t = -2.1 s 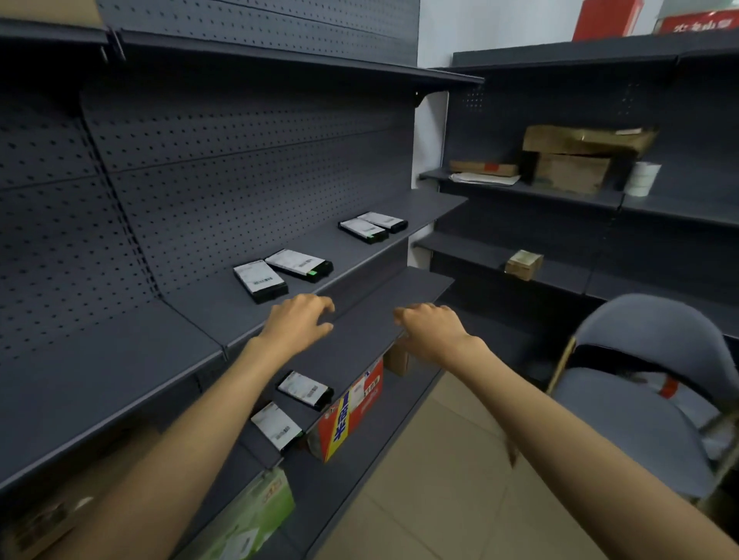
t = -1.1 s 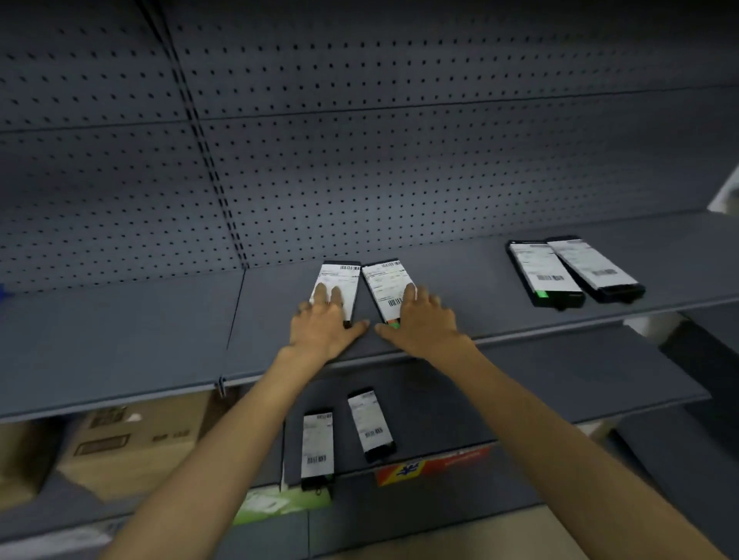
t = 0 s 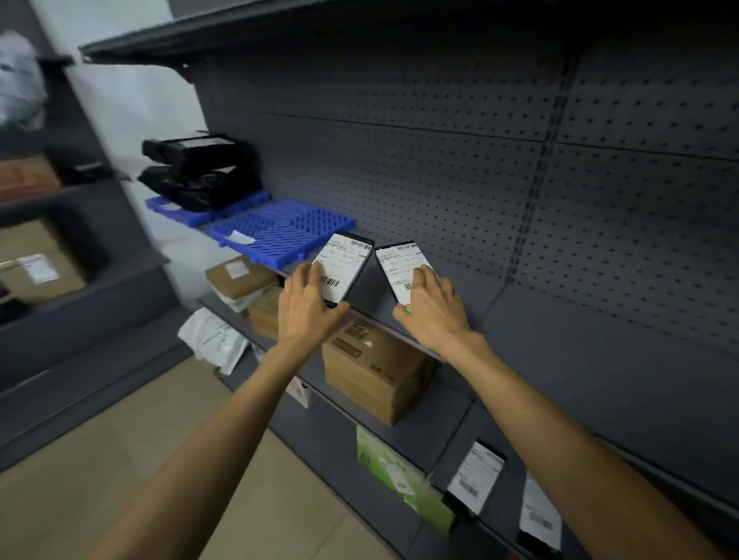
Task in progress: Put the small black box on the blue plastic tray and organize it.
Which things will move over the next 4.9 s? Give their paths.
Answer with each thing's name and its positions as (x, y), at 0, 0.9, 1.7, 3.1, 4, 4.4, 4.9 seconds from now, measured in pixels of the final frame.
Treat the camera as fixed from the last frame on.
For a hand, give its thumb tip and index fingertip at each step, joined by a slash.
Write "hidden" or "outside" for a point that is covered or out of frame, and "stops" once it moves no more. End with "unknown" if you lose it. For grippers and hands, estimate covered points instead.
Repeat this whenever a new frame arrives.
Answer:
small black box with white label: (341, 267) (175, 216) (264, 199) hidden hidden hidden hidden
small black box with white label: (404, 271) (227, 215) (295, 210) (302, 219) stops
left hand: (346, 303)/(318, 264) (177, 242)/(158, 216) (259, 215)/(256, 198) (310, 297)/(330, 293) outside outside outside
right hand: (397, 305)/(420, 270) (217, 237)/(237, 216) (279, 222)/(299, 212) (291, 367)/(319, 372) unknown

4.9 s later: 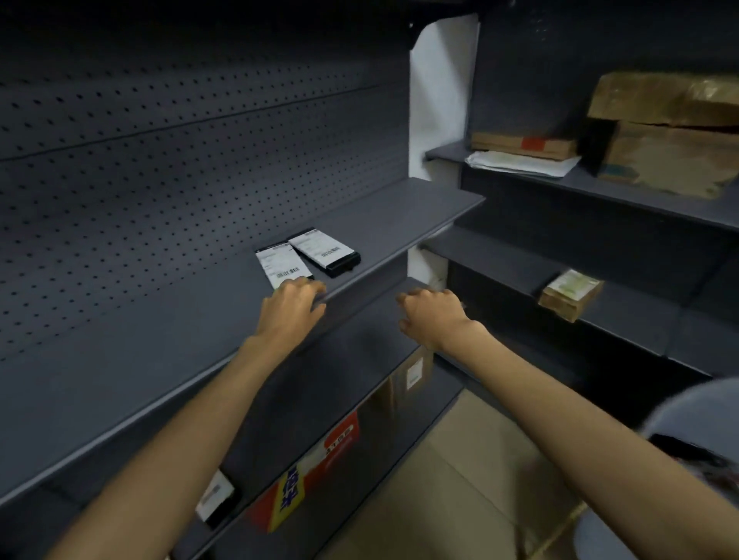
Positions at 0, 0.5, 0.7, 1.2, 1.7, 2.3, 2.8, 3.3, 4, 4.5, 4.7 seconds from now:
small black box with white label: (283, 266) (285, 267) (282, 267) (218, 269) (64, 390) outside hidden hidden hidden hidden hidden
small black box with white label: (323, 251) (322, 249) (316, 249) (257, 242) (118, 323) outside hidden hidden outside outside outside
left hand: (322, 304)/(320, 290) (308, 283)/(283, 267) (317, 277)/(284, 261) (260, 275)/(228, 261) (162, 370)/(91, 381) outside unknown
right hand: (400, 317)/(402, 299) (345, 270)/(350, 241) (323, 272)/(330, 237) (274, 256)/(266, 231) (176, 328)/(140, 306) outside unknown

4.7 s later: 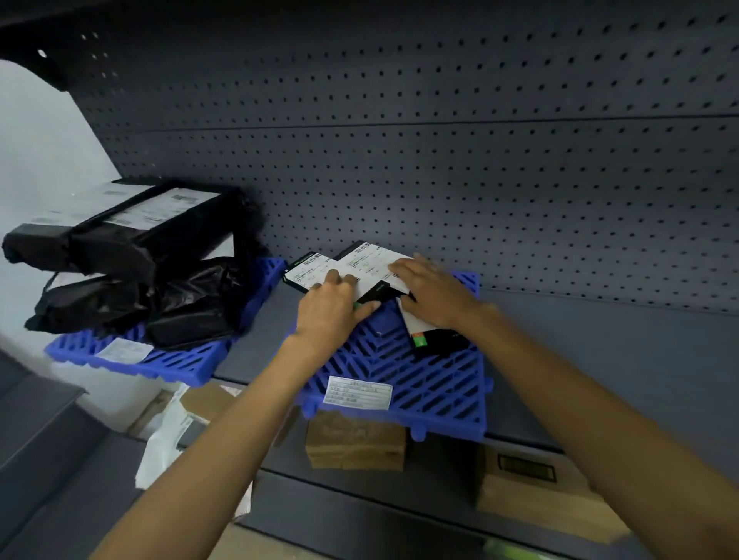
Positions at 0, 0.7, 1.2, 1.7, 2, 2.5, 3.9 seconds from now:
small black box with white label: (379, 266) (398, 277) stops
left hand: (379, 301)/(349, 281) (512, 360)/(488, 325) outside outside outside outside outside
right hand: (399, 296)/(392, 261) (586, 391)/(579, 346) outside outside outside outside outside

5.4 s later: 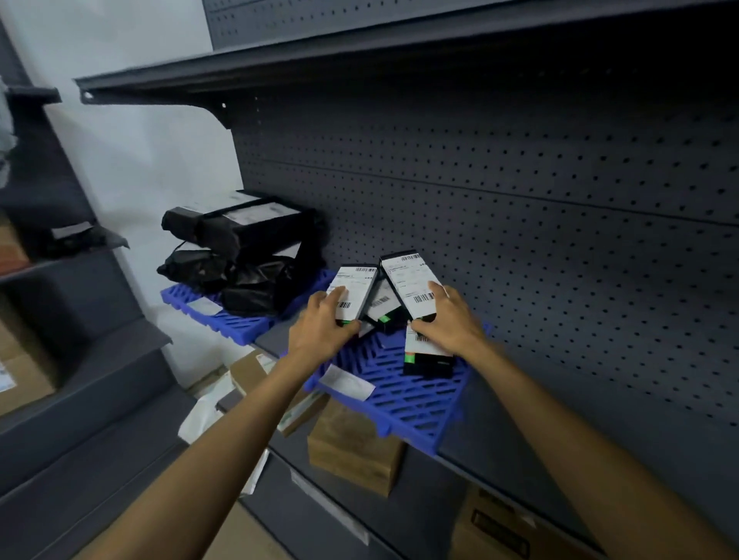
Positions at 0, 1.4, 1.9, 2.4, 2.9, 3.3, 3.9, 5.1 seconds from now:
small black box with white label: hidden (360, 316) (353, 319) (342, 318) (337, 327) (349, 325) (345, 320) (355, 315)
small black box with white label: (352, 291) (358, 286) (356, 287) (352, 286) (348, 292) (369, 294) (356, 288) (377, 281)
left hand: (359, 321)/(342, 288) (349, 330)/(355, 290) (352, 324)/(353, 288) (338, 323)/(345, 291) (326, 329)/(340, 300) (333, 323)/(354, 299) (339, 325)/(350, 296) (347, 303)/(367, 287)
right hand: (411, 321)/(433, 281) (383, 326)/(364, 287) (373, 328)/(360, 293) (349, 337)/(357, 291) (356, 348)/(352, 296) (353, 341)/(365, 298) (368, 340)/(358, 294) (371, 313)/(377, 290)

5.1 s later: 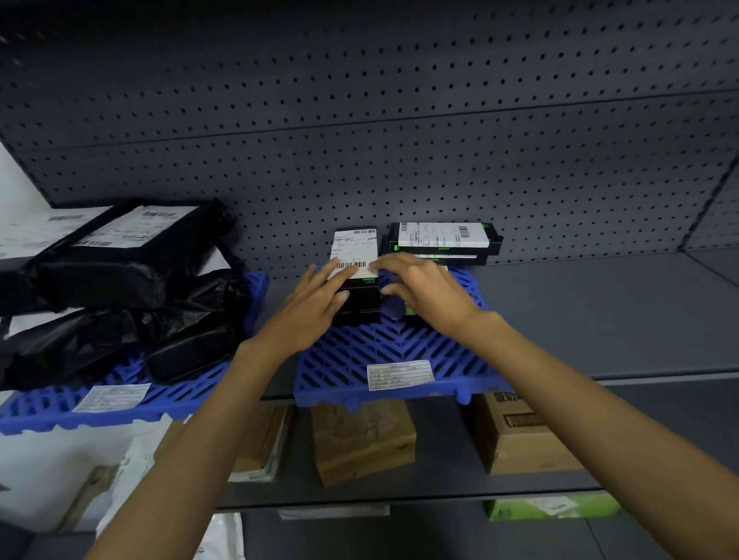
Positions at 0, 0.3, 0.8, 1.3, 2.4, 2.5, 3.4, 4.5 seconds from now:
small black box with white label: (443, 293) (443, 293) (443, 293) (443, 293) (453, 312) (451, 313) (429, 308) hidden
small black box with white label: (445, 259) (445, 259) (471, 244) (469, 240) (468, 290) (464, 292) (426, 288) hidden
small black box with white label: (354, 254) (355, 249) (363, 256) (363, 256) (363, 256) (363, 256) (371, 249) (360, 249)
small black box with white label: (445, 237) (440, 234) (450, 233) (453, 229) (460, 249) (457, 250) (426, 245) (407, 245)
left hand: (346, 291)/(353, 265) (406, 273)/(404, 250) (481, 255)/(455, 248) (483, 245)/(459, 256) (444, 323)/(444, 262) (437, 322)/(442, 263) (404, 260)/(380, 239) (383, 260)/(370, 247)
right hand: (384, 287)/(374, 260) (454, 240)/(451, 230) (484, 239)/(474, 223) (470, 229)/(461, 229) (469, 292)/(442, 263) (468, 301)/(441, 261) (446, 268)/(433, 249) (399, 259)/(412, 239)

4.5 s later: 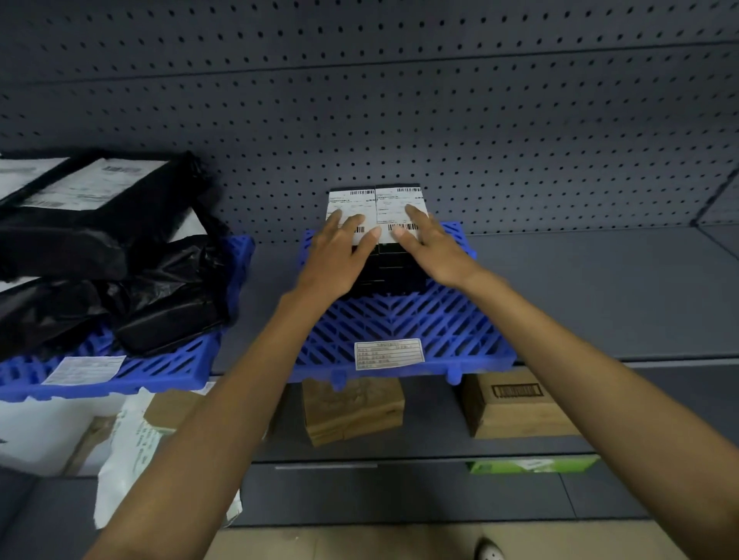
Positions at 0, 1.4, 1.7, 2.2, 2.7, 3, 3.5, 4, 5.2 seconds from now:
black plastic-wrapped parcel: (25, 180) outside outside outside outside outside outside outside outside
black plastic-wrapped parcel: (98, 211) (99, 206) (106, 199) (131, 195) (127, 197) (126, 195) (128, 195) (140, 199) (115, 203)
left hand: (375, 230)/(362, 214) outside outside (2, 232)/outside (21, 263)/outside (55, 288)/outside (35, 293)/outside (8, 283)/outside (31, 329)/outside
right hand: (393, 228)/(408, 206) outside/(53, 186) (15, 227)/(56, 187) (103, 222)/(89, 193) (141, 226)/(105, 205) (148, 234)/(110, 200) (152, 252)/(106, 199) (153, 272)/(108, 195) (131, 319)/(83, 214)

